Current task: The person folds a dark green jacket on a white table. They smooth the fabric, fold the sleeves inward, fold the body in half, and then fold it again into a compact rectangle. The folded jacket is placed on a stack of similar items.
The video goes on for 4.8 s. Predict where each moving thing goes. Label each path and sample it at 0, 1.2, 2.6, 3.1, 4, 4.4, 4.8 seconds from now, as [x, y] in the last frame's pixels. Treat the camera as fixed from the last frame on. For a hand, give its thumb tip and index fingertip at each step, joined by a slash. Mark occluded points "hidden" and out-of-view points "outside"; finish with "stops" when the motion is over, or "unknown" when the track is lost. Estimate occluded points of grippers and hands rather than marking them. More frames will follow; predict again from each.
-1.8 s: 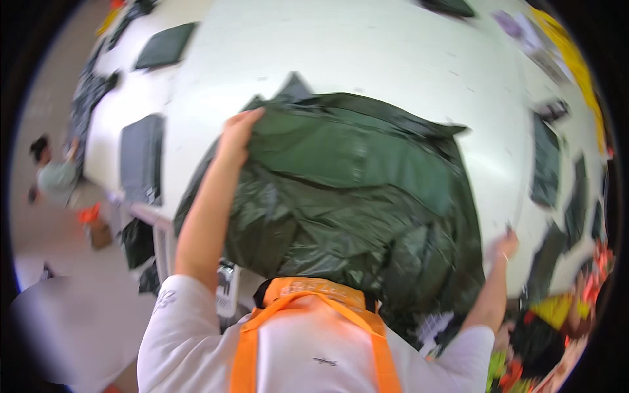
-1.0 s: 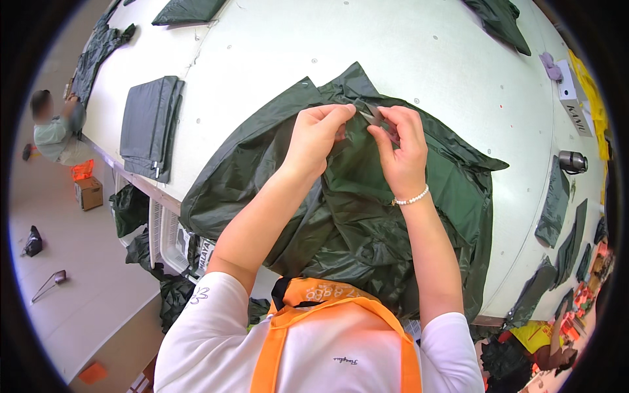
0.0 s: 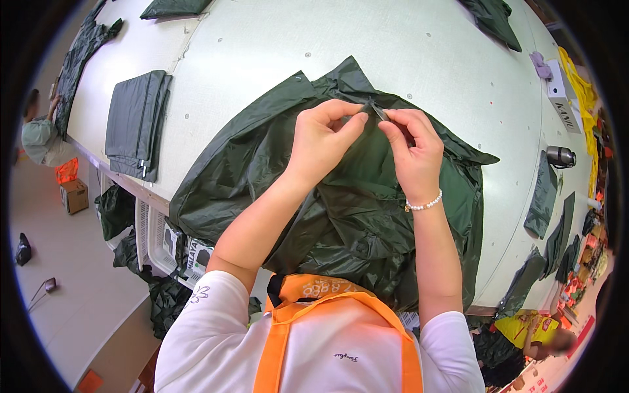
dark green jacket: [339, 196] [352, 203] [363, 213] [356, 210] [367, 208] [372, 208] [366, 205]
pink thread snips: [384, 116] [487, 239] [487, 248] stops
left hand: [359, 117]/[360, 113] [301, 148]/[283, 131] [399, 178]/[391, 179] [370, 204]/[372, 196] [375, 191]/[386, 178] [374, 185]/[388, 174] [381, 156]/[384, 149]
right hand: [381, 126]/[387, 112] [485, 236]/[490, 239] [381, 219]/[384, 216] [381, 215]/[387, 205] [393, 175]/[396, 168] [415, 137]/[415, 129] [399, 168]/[404, 162]

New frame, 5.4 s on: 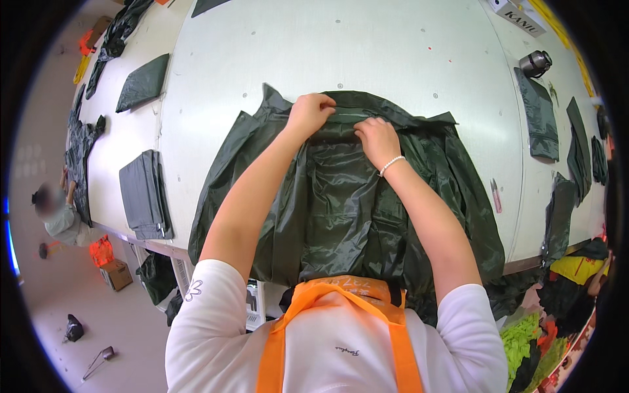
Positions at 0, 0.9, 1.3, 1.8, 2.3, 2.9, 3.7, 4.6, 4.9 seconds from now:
dark green jacket: [344, 196] [346, 185] [350, 187] [364, 185] [357, 184] [352, 192] [343, 189] [334, 188] [315, 179]
pink thread snips: [496, 196] [496, 196] [496, 196] [496, 196] [496, 196] [495, 162] [487, 107] [327, 94] [309, 67]
left hand: [333, 115]/[333, 109] [343, 118]/[350, 104] [374, 120]/[379, 101] [410, 118]/[398, 110] [399, 100]/[391, 102] [315, 105]/[310, 101] [320, 100]/[317, 99] [318, 95]/[317, 93] [345, 189]/[339, 181]
right hand: [357, 133]/[358, 129] [356, 106]/[366, 110] [393, 111]/[392, 91] [411, 113]/[414, 104] [416, 108]/[419, 105] [492, 154]/[495, 143] [498, 123]/[486, 119] [348, 89]/[354, 90] [329, 72]/[335, 78]

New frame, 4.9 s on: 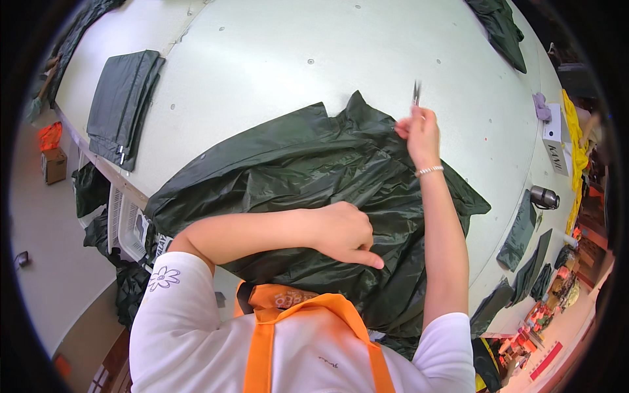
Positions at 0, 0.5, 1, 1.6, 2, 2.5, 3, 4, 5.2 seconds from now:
dark green jacket: [329, 192] [326, 213] [317, 232] [313, 242] [316, 241] [318, 237] [317, 232] [316, 233] [369, 235]
pink thread snips: [416, 98] [389, 85] [363, 136] [375, 169] [366, 164] [369, 162] [381, 159] [369, 148] [475, 281]
left hand: [372, 232]/[368, 220] [341, 127]/[332, 122] [352, 144]/[351, 137] [358, 147]/[356, 143] [356, 146]/[356, 142] [346, 141]/[351, 137] [342, 130]/[352, 131] [354, 140]/[353, 133] [416, 238]/[408, 225]
right hand: [413, 106]/[410, 113] [379, 95]/[384, 98] [366, 136]/[374, 129] [378, 157]/[394, 154] [375, 154]/[392, 150] [358, 147]/[369, 144] [377, 152]/[389, 140] [372, 147]/[379, 137] [408, 262]/[425, 250]

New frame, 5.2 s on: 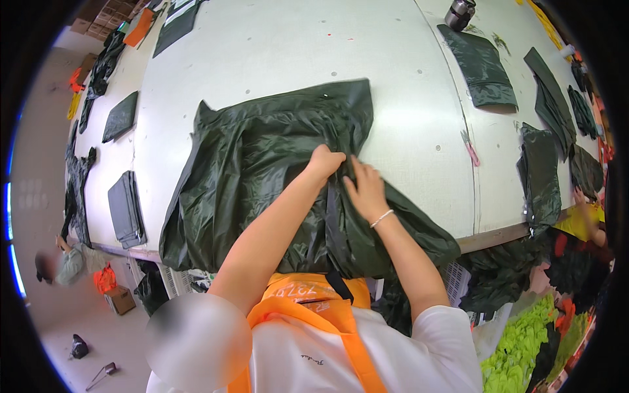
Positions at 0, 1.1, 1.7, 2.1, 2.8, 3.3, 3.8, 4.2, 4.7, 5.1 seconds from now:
dark green jacket: [285, 182] outside [234, 189] [261, 179] [277, 192] [288, 201] [291, 202] [300, 207] [302, 214] [298, 203]
pink thread snips: [470, 148] [470, 148] [470, 148] [470, 148] [470, 148] [468, 144] [436, 191] [464, 201] [462, 221] [437, 206]
left hand: [342, 156]/[333, 153] outside/[284, 390] [64, 109]/[60, 113] [251, 231]/[230, 205] unknown
right hand: [345, 181]/[356, 158] outside unknown

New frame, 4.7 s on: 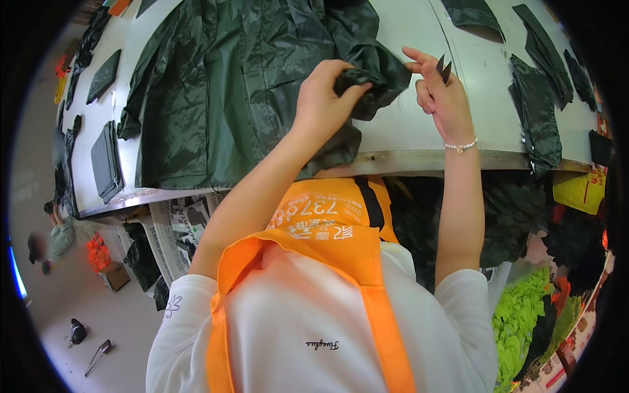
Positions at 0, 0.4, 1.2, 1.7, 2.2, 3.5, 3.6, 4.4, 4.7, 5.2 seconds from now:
dark green jacket: [255, 88] [252, 77] [248, 66] [249, 70] [252, 73] [249, 72] [249, 72] [250, 73] [251, 69] [245, 68]
pink thread snips: [443, 72] [410, 61] [405, 67] [403, 61] [403, 75] [406, 71] [406, 71] [408, 60] [399, 70] [441, 77]
left hand: [364, 90]/[356, 75] [329, 87]/[319, 60] [368, 63]/[368, 47] [370, 80]/[365, 76] [368, 75]/[364, 75] [374, 78]/[366, 76] [374, 79]/[367, 77] [375, 82]/[370, 78] [365, 81]/[369, 72] [360, 95]/[349, 75]
right hand: [414, 68]/[405, 63] [381, 73]/[377, 69] [374, 72]/[379, 67] [381, 59]/[387, 55] [395, 82]/[401, 83] [395, 80]/[402, 76] [395, 80]/[402, 76] [398, 71]/[398, 68] [376, 89]/[370, 72] [394, 60]/[404, 64]

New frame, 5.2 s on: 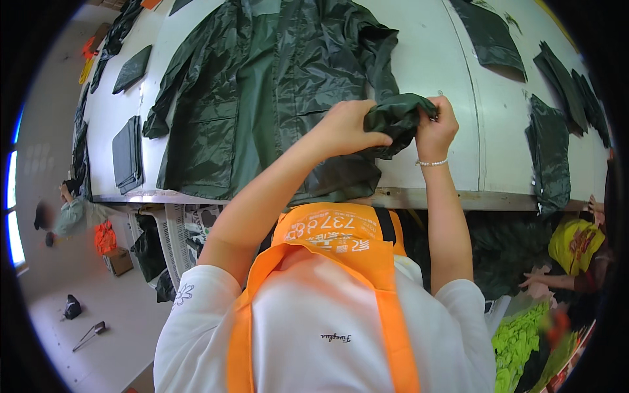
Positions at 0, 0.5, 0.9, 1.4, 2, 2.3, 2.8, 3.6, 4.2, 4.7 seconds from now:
dark green jacket: [275, 98] [259, 102] [276, 100] [281, 107] [282, 108] [264, 116] [230, 134] [187, 122] [188, 124] [193, 126]
pink thread snips: [457, 128] [491, 138] [434, 155] [449, 178] [416, 149] [425, 138] hidden hidden [183, 146] [183, 145]
left hand: [381, 136]/[373, 114] [379, 125]/[376, 123] [381, 124]/[372, 106] [382, 131]/[385, 122] [389, 148]/[389, 149] [394, 162]/[395, 156] [179, 146]/[179, 143] [164, 169]/[155, 169] [163, 153]/[169, 128] [171, 153]/[176, 138]
right hand: [416, 103]/[425, 108] [458, 121]/[466, 129] [412, 152]/[428, 152] [436, 160]/[445, 167] [411, 155]/[417, 151] [426, 147]/[432, 139] [244, 167]/[240, 167] [186, 139]/[191, 137] [179, 151]/[180, 141] [177, 144]/[181, 142]

